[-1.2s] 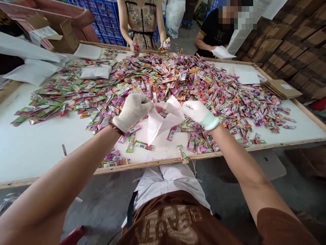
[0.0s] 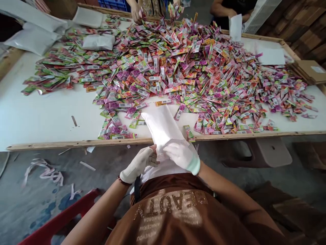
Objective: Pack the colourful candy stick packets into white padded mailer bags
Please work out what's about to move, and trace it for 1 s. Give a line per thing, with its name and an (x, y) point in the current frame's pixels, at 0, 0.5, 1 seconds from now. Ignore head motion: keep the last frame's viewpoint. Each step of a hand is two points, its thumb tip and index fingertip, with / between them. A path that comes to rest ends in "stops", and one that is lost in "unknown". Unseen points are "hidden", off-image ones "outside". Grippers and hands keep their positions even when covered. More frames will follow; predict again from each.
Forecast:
white padded mailer bag: (163, 129) (162, 129) (159, 135)
left hand: (157, 148)/(159, 155) (159, 147)/(158, 154) (137, 146)/(137, 141)

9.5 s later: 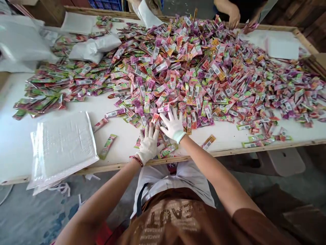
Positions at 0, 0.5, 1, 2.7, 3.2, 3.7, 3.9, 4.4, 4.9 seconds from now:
handful of colourful candy stick packets: hidden hidden hidden hidden (154, 157) (161, 154) (110, 135) (106, 131) (120, 133)
left hand: (162, 140)/(156, 123) (139, 120)/(142, 122) (137, 121)/(136, 122) (162, 127)/(163, 123) (151, 161)/(151, 160) (155, 156)/(158, 153) (116, 141)/(113, 136) (109, 137)/(107, 135) (121, 137)/(119, 137)
right hand: (162, 125)/(162, 113) (195, 121)/(196, 120) (169, 116)/(169, 115) (159, 153)/(158, 148) (149, 147)/(149, 140) (165, 135)/(162, 132) (145, 138)/(144, 129) (143, 135)/(143, 129) (139, 136)/(140, 134)

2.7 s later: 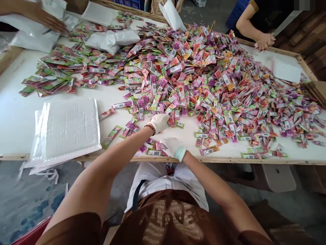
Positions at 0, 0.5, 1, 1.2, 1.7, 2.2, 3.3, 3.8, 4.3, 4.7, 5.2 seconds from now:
handful of colourful candy stick packets: hidden (158, 153) (164, 152) (118, 126) (114, 121) (126, 125) (152, 115) (122, 118) (150, 108) (161, 111) (169, 97)
left hand: (168, 126)/(169, 122) (154, 158)/(154, 156) (158, 153)/(161, 151) (123, 133)/(120, 127) (116, 128)/(114, 125) (127, 130)/(124, 129) (153, 121)/(152, 118) (126, 124)/(124, 120) (159, 115)/(155, 115) (162, 115)/(164, 111) (168, 100)/(167, 98)
right hand: (162, 151)/(161, 147) (153, 144)/(154, 137) (170, 135)/(168, 131) (150, 134)/(150, 126) (149, 131)/(150, 125) (145, 131)/(146, 130) unknown

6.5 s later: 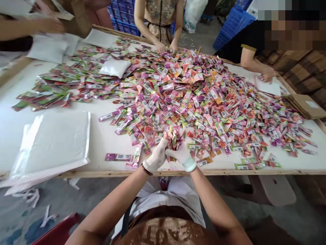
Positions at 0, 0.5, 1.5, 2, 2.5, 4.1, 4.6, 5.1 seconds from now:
white padded mailer bag: (60, 143) (60, 143) (148, 139) (146, 137) (149, 132) (167, 168) (164, 162) (166, 166)
handful of colourful candy stick packets: (174, 138) (141, 151) (171, 153) (172, 148) hidden hidden hidden hidden
left hand: (171, 136)/(175, 136) (110, 151)/(122, 150) (166, 146)/(168, 148) (165, 148)/(166, 150) (168, 146)/(167, 144) (179, 190)/(171, 186) (156, 194)/(150, 201) (150, 200)/(145, 204)

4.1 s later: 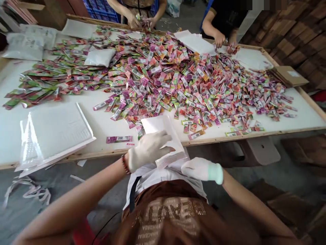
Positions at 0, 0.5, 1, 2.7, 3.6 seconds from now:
white padded mailer bag: (163, 140) (161, 141) (163, 142) (104, 58) (104, 58)
left hand: (172, 148)/(166, 147) (155, 160)/(152, 167) (150, 163)/(147, 168) (178, 121)/(176, 108) (167, 114)/(168, 111)
right hand: (181, 161)/(177, 154) (154, 141)/(153, 133) (174, 163)/(174, 166) (177, 128)/(180, 118) (203, 116)/(203, 118)

